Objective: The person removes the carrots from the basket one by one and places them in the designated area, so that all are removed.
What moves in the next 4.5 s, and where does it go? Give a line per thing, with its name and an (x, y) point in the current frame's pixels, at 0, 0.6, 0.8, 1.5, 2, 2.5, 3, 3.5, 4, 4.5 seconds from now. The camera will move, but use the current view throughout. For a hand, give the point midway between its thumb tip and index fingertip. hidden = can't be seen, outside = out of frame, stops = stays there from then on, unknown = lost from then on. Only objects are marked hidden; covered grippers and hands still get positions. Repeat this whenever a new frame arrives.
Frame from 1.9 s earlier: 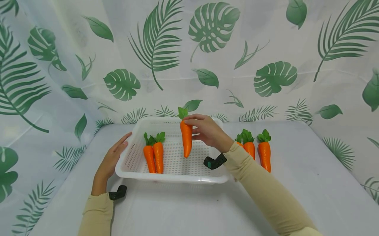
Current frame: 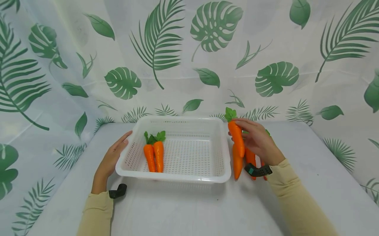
orange toy carrot with green leaves: (237, 135) (256, 139) (262, 141) (281, 143) (287, 147) (285, 151) (281, 153) (278, 153) stops
right hand: (239, 120) (259, 124) (265, 124) (285, 126) (292, 131) (291, 136) (290, 138) (286, 138) (284, 140) (283, 140)

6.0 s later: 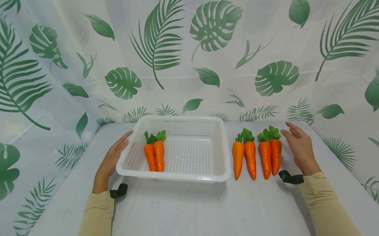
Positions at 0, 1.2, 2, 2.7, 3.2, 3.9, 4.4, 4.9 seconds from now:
right hand: (292, 125) (252, 110) (228, 108) (208, 110) (194, 114) (182, 116) (174, 126) (171, 133)

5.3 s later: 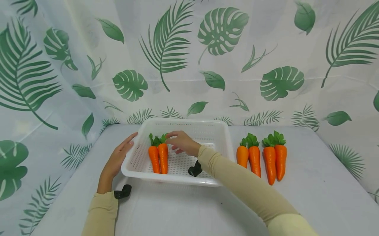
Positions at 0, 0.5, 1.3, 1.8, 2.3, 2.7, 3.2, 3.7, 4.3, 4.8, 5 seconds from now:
orange toy carrot with green leaves: (163, 157) (163, 157) (164, 158) (164, 159) (166, 160) (166, 158) (165, 155) (164, 149) (169, 143) (178, 142) (182, 141)
right hand: (172, 140) (168, 144) (165, 148) (165, 149) (167, 150) (168, 147) (168, 142) (167, 137) (171, 131) (180, 128) (185, 127)

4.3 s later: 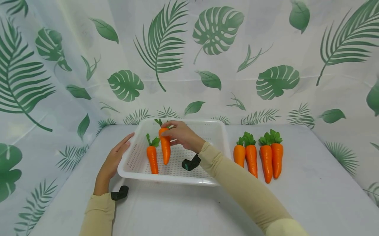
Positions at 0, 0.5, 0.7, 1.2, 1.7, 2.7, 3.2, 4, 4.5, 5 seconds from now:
orange toy carrot with green leaves: (165, 144) (174, 142) (178, 141) (201, 140) (221, 142) (257, 142) (275, 143) (288, 149) (290, 153) (291, 157)
right hand: (167, 131) (176, 128) (181, 127) (204, 124) (226, 125) (262, 125) (279, 126) (293, 135) (299, 140) (300, 144)

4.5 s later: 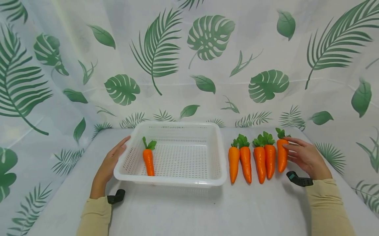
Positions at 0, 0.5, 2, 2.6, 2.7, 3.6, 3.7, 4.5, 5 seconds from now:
right hand: (291, 141) (291, 145) (286, 145) (289, 142) (289, 141) (285, 128) (283, 128) (269, 123) (254, 116)

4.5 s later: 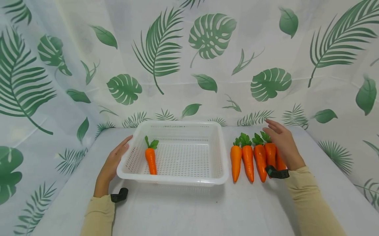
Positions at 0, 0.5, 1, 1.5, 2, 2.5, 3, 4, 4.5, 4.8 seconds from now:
right hand: (271, 122) (256, 115) (238, 111) (223, 111) (208, 112) (196, 114) (185, 117) (166, 130) (157, 141) (157, 144)

